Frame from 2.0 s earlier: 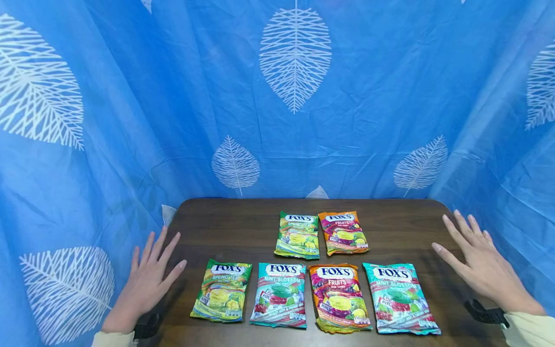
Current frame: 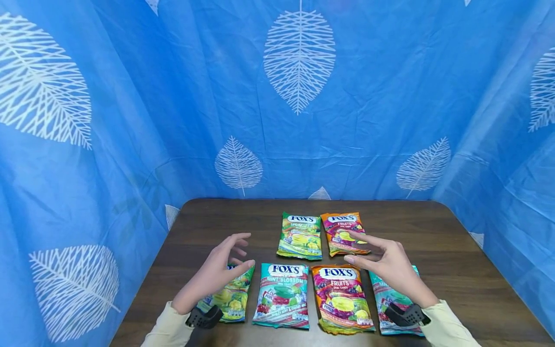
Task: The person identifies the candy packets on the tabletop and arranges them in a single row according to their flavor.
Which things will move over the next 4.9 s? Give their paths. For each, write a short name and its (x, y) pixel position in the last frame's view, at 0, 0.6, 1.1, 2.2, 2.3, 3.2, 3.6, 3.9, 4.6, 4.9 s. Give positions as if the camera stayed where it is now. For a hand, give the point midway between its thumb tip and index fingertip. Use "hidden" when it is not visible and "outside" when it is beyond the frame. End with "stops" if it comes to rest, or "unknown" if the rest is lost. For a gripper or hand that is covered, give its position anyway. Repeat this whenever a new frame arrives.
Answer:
green Fox's candy packet: (300, 237) (300, 237) (300, 237) (301, 239) (300, 239) (265, 234) (242, 227) (226, 224) (203, 225) (197, 226)
left hand: (254, 249) (272, 240) (282, 236) (291, 237) (291, 238) (255, 233) (231, 227) (215, 223) (189, 222) (185, 223)
right hand: (351, 246) (330, 236) (321, 233) (313, 239) (312, 239) (278, 233) (254, 227) (238, 225) (213, 227) (208, 230)

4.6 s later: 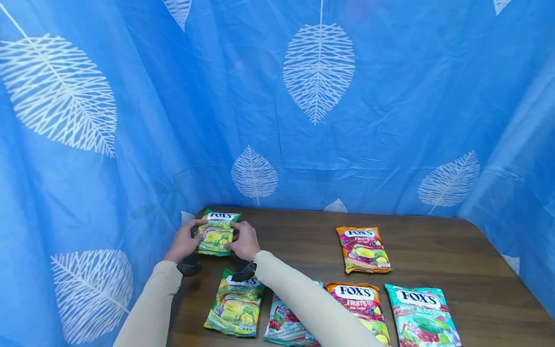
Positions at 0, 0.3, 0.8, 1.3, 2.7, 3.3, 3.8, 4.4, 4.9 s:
green Fox's candy packet: (218, 232) (212, 234) (213, 237) (213, 237) (208, 238) stops
left hand: (205, 229) (200, 230) (199, 233) (199, 231) (229, 252) (227, 281) (226, 297) stops
right hand: (228, 235) (223, 237) (222, 240) (225, 239) (255, 256) (261, 280) (258, 295) (252, 304) (251, 306)

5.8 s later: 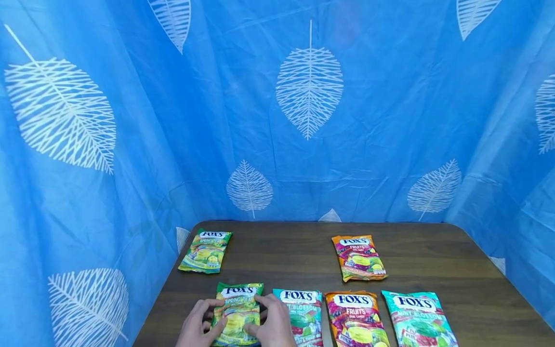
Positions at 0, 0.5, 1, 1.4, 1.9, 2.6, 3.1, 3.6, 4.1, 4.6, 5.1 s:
green Fox's candy packet: (238, 314) (239, 304) (244, 282) (247, 264) (248, 250) stops
left hand: (227, 310) (230, 298) (236, 279) (237, 263) (239, 246) (240, 245) (240, 248) (240, 248) (239, 248) (242, 247) (255, 256)
right hand: (250, 313) (252, 302) (256, 281) (258, 263) (260, 248) (260, 247) (260, 249) (260, 250) (260, 251) (262, 251) (266, 260)

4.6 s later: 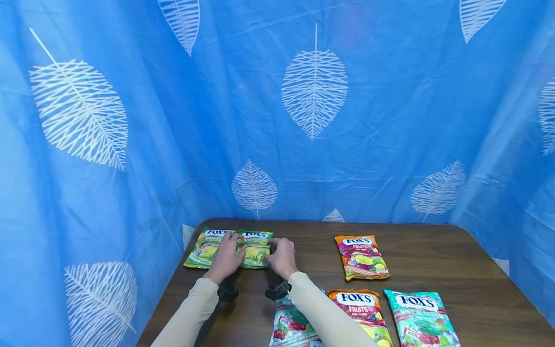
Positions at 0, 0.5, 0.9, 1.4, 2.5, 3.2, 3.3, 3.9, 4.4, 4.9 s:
left hand: (246, 244) (259, 253) (275, 263) (295, 275) (341, 285) (346, 265) (347, 263) (353, 258) stops
right hand: (265, 249) (270, 257) (288, 274) (310, 280) (369, 275) (381, 258) (379, 256) stops

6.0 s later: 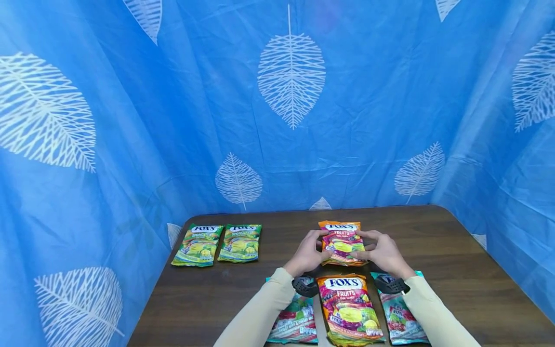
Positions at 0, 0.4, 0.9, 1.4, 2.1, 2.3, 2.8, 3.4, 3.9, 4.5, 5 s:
orange Fox's Fruits candy packet: (343, 243) (331, 243) (312, 239) (295, 237) (282, 237) stops
left hand: (333, 243) (322, 243) (303, 239) (286, 236) (273, 237) (272, 239) (273, 239) (274, 241) (288, 242) (300, 256) (321, 286)
right hand: (357, 244) (345, 243) (327, 238) (309, 235) (295, 237) (294, 239) (295, 240) (296, 240) (300, 243) (320, 250) (341, 260)

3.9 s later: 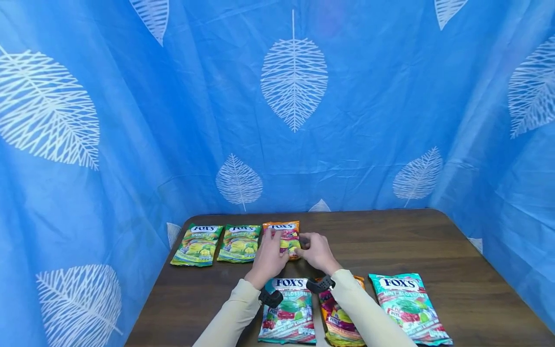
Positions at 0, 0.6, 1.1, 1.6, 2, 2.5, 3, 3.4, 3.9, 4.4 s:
left hand: (288, 243) (300, 257) (321, 287) (333, 316) (335, 321) (336, 315) (339, 309) stops
right hand: (299, 244) (319, 251) (340, 261) (355, 288) (360, 306) stops

